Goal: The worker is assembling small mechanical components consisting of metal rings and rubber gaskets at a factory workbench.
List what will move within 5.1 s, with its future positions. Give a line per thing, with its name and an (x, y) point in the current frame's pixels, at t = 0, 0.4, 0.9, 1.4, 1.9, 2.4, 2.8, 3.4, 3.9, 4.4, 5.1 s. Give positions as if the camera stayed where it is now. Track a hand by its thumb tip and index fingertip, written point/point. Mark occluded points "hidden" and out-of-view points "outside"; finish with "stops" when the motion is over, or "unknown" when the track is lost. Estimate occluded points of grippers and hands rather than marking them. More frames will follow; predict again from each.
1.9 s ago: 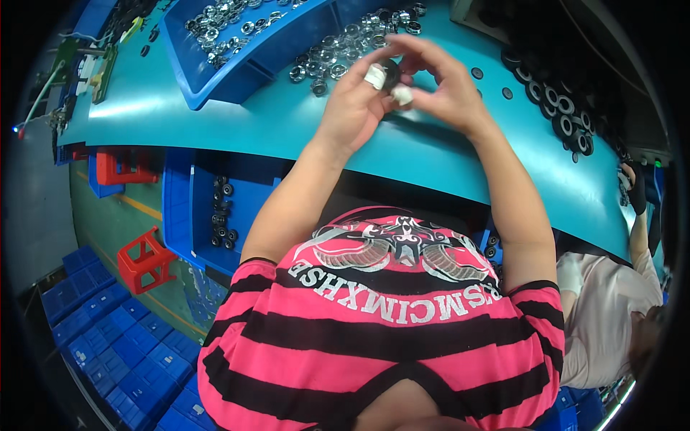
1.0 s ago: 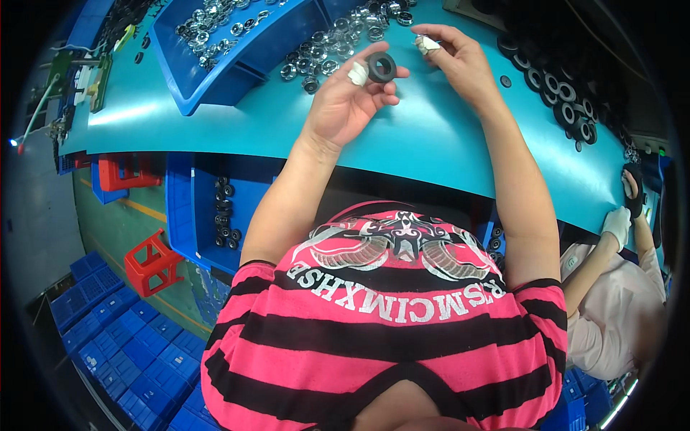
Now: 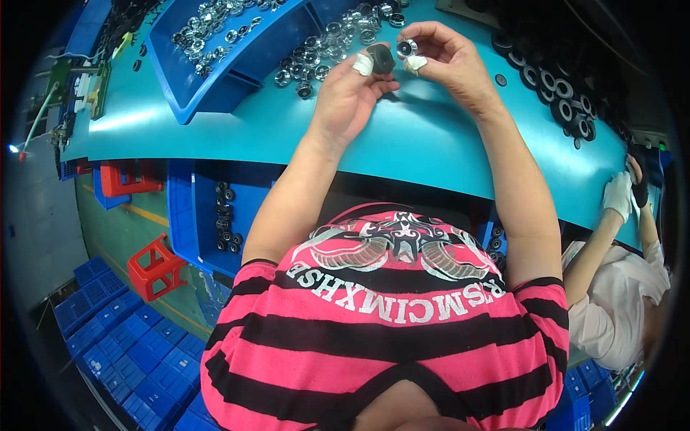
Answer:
shiny metal ring hub: (406, 48) (387, 57) (380, 69) (370, 69) (376, 67) (375, 67) (373, 63) (381, 58) (380, 58) (386, 59) (391, 61)
left hand: (365, 60)/(383, 48) (364, 59)/(383, 44) (378, 64)/(384, 50) (379, 68)/(381, 53) (377, 64)/(384, 48) (375, 64)/(383, 50) (375, 59)/(384, 47) (385, 52)/(389, 44) (385, 56)/(389, 40) (401, 76)/(397, 38) (402, 79)/(399, 48)
right hand: (411, 63)/(404, 38) (395, 73)/(388, 46) (390, 80)/(378, 50) (385, 83)/(376, 63) (391, 77)/(381, 57) (388, 76)/(381, 56) (389, 76)/(381, 59) (386, 73)/(382, 55) (398, 67)/(387, 52) stops

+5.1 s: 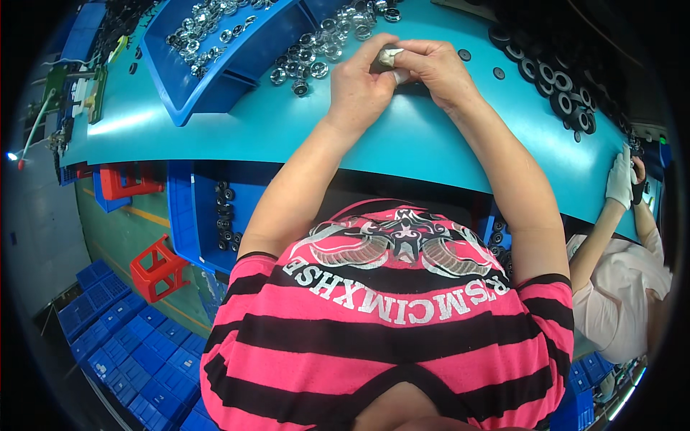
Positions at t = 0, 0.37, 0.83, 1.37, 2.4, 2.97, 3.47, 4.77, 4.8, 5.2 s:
black rubber ring: (385, 57) (381, 57) (386, 61) (385, 58) (344, 67) hidden hidden hidden hidden hidden
shiny metal ring hub: (386, 57) (384, 56) (391, 59) (386, 57) (345, 64) hidden hidden hidden hidden hidden
black rubber ring: hidden hidden hidden hidden hidden (457, 17) (362, 67) (397, 65) (396, 64) (390, 57)
left hand: (398, 75)/(394, 43) (406, 74)/(395, 44) (408, 78)/(399, 48) (408, 74)/(398, 44) (366, 80)/(350, 58) (270, 151)/(261, 126) (333, 64)/(369, 45) (416, 93)/(411, 51) (414, 91)/(409, 49) (409, 81)/(401, 40)
right hand: (392, 59)/(383, 53) (395, 59)/(382, 52) (395, 59)/(383, 54) (396, 57)/(385, 52) (448, 33)/(445, 20) (455, 37)/(460, 7) (394, 70)/(380, 31) (394, 52)/(386, 36) (397, 51)/(391, 33) (416, 42)/(411, 28)

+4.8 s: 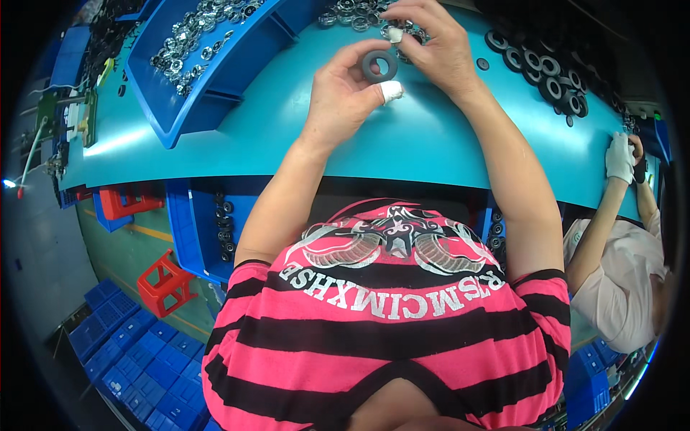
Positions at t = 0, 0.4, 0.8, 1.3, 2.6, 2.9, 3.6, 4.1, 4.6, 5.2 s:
black rubber ring: (378, 66) (372, 59) (362, 47) (365, 50) (363, 58) (360, 58) (373, 51) stops
shiny metal ring hub: hidden (406, 27) (396, 35) (396, 34) (371, 64) (368, 63) (376, 52) (378, 56) (378, 55) (369, 51)
left hand: (399, 91)/(391, 49) (394, 82)/(382, 41) (351, 51)/(374, 36) (331, 42)/(379, 34) (371, 59)/(375, 46) (372, 56)/(373, 46) (367, 56)/(379, 34) (375, 58)/(383, 37) (372, 58)/(383, 37) (348, 47)/(371, 30)
right hand: (379, 52)/(371, 35) (397, 41)/(391, 27) (412, 37)/(404, 34) (407, 38)/(390, 21) (384, 76)/(368, 62) (377, 74)/(367, 60) (388, 57)/(377, 45) (387, 55)/(376, 46) (389, 54)/(378, 49) (390, 59)/(376, 41)

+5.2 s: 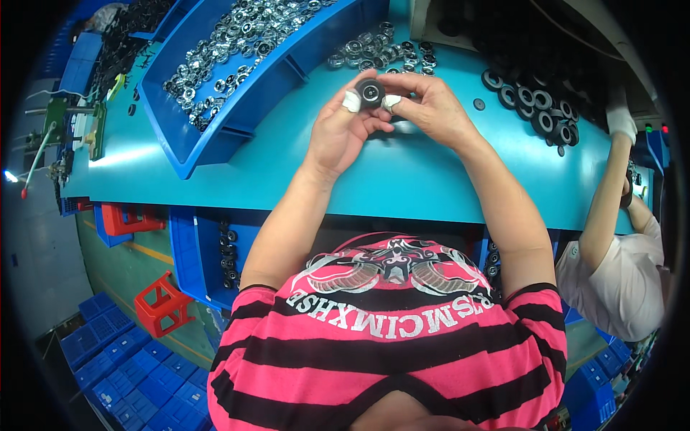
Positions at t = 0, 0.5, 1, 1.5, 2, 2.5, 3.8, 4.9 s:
shiny metal ring hub: hidden hidden hidden hidden hidden hidden (417, 74) (386, 81)
left hand: (351, 91)/(371, 72) (355, 93)/(372, 75) (354, 93)/(378, 80) (231, 251)/(222, 235) (368, 140)/(376, 121) (372, 75)/(393, 62) (370, 79)/(394, 62) (385, 81)/(393, 67)
right hand: (389, 101)/(376, 82) (387, 103)/(373, 87) (402, 77)/(390, 78) (477, 58)/(485, 42) (478, 47)/(487, 34) (404, 97)/(397, 81) (418, 91)/(413, 63) (406, 87)/(399, 66)

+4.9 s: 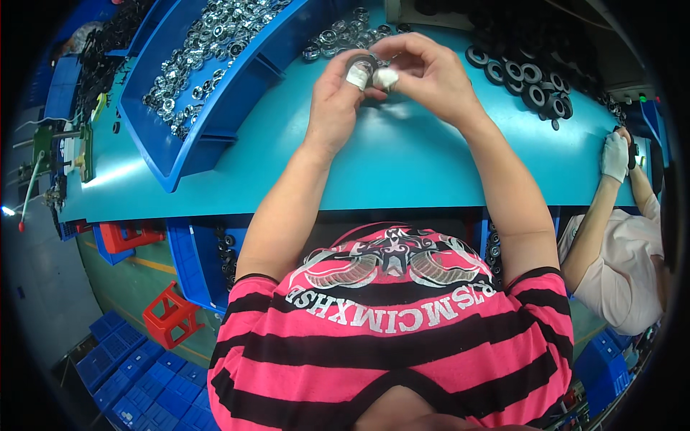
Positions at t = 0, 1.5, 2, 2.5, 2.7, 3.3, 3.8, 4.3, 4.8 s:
left hand: (364, 69)/(371, 54) (364, 68)/(371, 55) (360, 69)/(364, 54) (380, 85)/(375, 50) (379, 86)/(376, 52) (385, 85)/(377, 51) (390, 87)/(375, 53) (379, 92)/(360, 57) (210, 259)/(203, 247)
right hand: (387, 73)/(377, 53) (375, 70)/(364, 63) (373, 71)/(360, 65) (378, 71)/(368, 62) (376, 70)/(366, 64) (384, 67)/(365, 58) (391, 65)/(367, 55) (435, 28)/(430, 12) (464, 29)/(479, 10)

